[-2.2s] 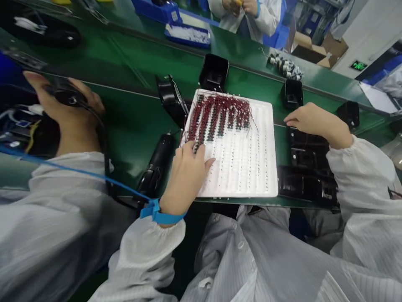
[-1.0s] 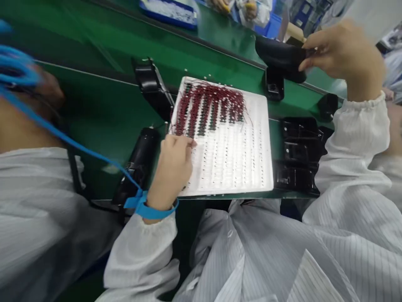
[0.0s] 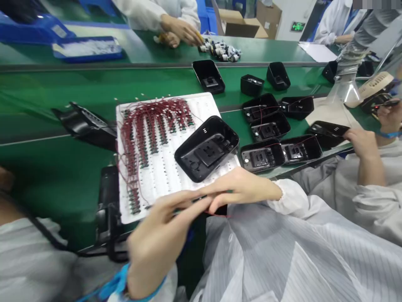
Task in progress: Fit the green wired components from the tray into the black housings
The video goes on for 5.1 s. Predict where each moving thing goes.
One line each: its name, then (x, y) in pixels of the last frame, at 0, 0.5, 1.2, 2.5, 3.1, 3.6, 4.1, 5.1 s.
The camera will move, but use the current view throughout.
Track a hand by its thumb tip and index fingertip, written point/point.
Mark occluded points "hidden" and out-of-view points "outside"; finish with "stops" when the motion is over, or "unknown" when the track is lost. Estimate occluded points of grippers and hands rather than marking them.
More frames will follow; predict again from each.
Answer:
black plastic housing: (207, 149) (207, 149) (200, 140) (201, 139) (198, 141) (198, 143) (198, 145) (207, 149)
black plastic housing: (300, 150) (300, 150) hidden hidden (303, 146) (310, 146) (310, 126) (310, 126)
green component with red wire: (207, 201) (227, 178) (191, 165) (187, 170) (194, 167) (196, 166) (199, 166) (194, 167)
right hand: (202, 209)/(191, 199) (219, 198)/(223, 194) (196, 158)/(201, 162) (214, 138)/(209, 145) (302, 157)/(300, 155) (301, 157)/(304, 158) (296, 144)/(294, 135) (252, 137)/(250, 130)

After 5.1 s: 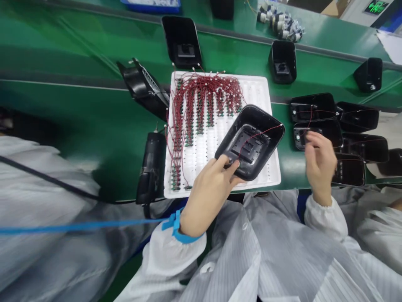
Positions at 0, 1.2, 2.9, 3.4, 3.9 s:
black plastic housing: (249, 143) (302, 170) (315, 165) stops
green component with red wire: (237, 161) (289, 181) (295, 164) hidden hidden
left hand: (239, 175)/(241, 165) (285, 199)/(295, 193) unknown
right hand: (307, 148)/(304, 138) (315, 179)/(321, 168) (304, 180)/(300, 179) (293, 166)/(288, 143) (296, 169)/(282, 153)

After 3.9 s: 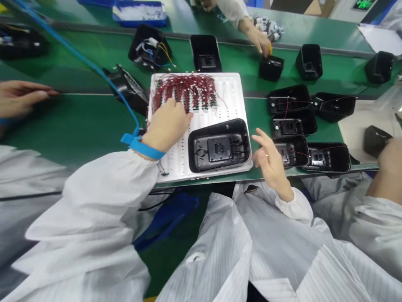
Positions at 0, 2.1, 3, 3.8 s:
black plastic housing: (291, 151) (319, 162) (335, 159) (335, 159)
green component with red wire: hidden (299, 163) (313, 155) (313, 155)
green component with red wire: hidden (257, 207) (278, 176) (279, 153)
left hand: (195, 112)/(186, 114) (255, 207)/(258, 212) (276, 182)/(275, 183) (233, 167)/(231, 168)
right hand: (259, 152)/(249, 139) (341, 168)/(342, 155) (272, 184)/(272, 191) (283, 147)/(282, 153)

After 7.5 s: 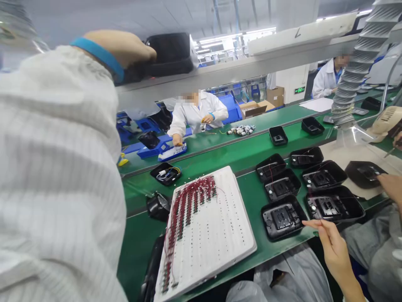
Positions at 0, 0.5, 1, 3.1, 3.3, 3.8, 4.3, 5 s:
black plastic housing: (285, 218) (285, 218) (285, 218) (289, 207) (289, 207) (293, 208) (292, 209) (290, 210)
green component with red wire: (316, 226) (324, 233) (282, 229) hidden (274, 219) stops
right hand: (317, 229)/(313, 225) (325, 238)/(321, 232) (290, 242)/(284, 245) unknown

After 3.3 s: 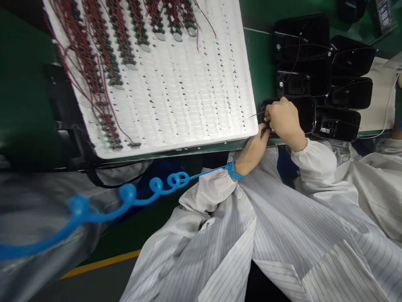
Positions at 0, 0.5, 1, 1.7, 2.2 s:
black plastic housing: (289, 114) (290, 117) (288, 118) (285, 118) (297, 121)
green component with red wire: (266, 119) (269, 117) (266, 116) (266, 117) (281, 119)
left hand: (264, 136)/(270, 129) (273, 136)/(269, 119) (271, 135)/(269, 118) (274, 138)/(270, 120) (282, 141)/(291, 119)
right hand: (267, 114)/(266, 118) (276, 115)/(275, 115) (308, 127)/(302, 125) (307, 129)/(295, 124) (323, 125)/(315, 122)

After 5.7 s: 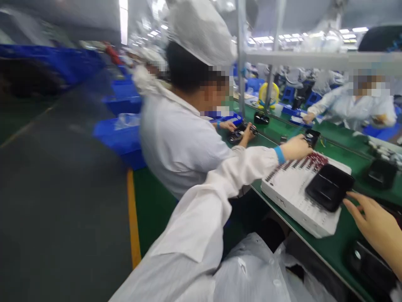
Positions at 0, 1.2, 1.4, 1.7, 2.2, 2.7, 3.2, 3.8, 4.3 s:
black plastic housing: (329, 187) (329, 187) (329, 187) (329, 187) (328, 183) (329, 183) (329, 182) (326, 182) (320, 180)
green component with red wire: hidden (318, 212) (318, 206) (321, 203) (317, 198) (317, 199) (317, 198) (322, 200) (313, 197)
left hand: (309, 153)/(306, 153) (313, 208)/(316, 213) (312, 204)/(316, 208) (316, 204)/(318, 205) (310, 200)/(310, 200) (309, 199)/(311, 199) (314, 205)/(317, 196) (316, 204)/(311, 209) (313, 205)/(315, 196)
right hand: (347, 203)/(345, 196) (317, 210)/(317, 214) (323, 211)/(317, 207) (327, 206)/(320, 202) (321, 196)/(317, 196) (319, 199)/(315, 198) (321, 197)/(323, 199) (334, 205)/(329, 202) (330, 204)/(321, 202)

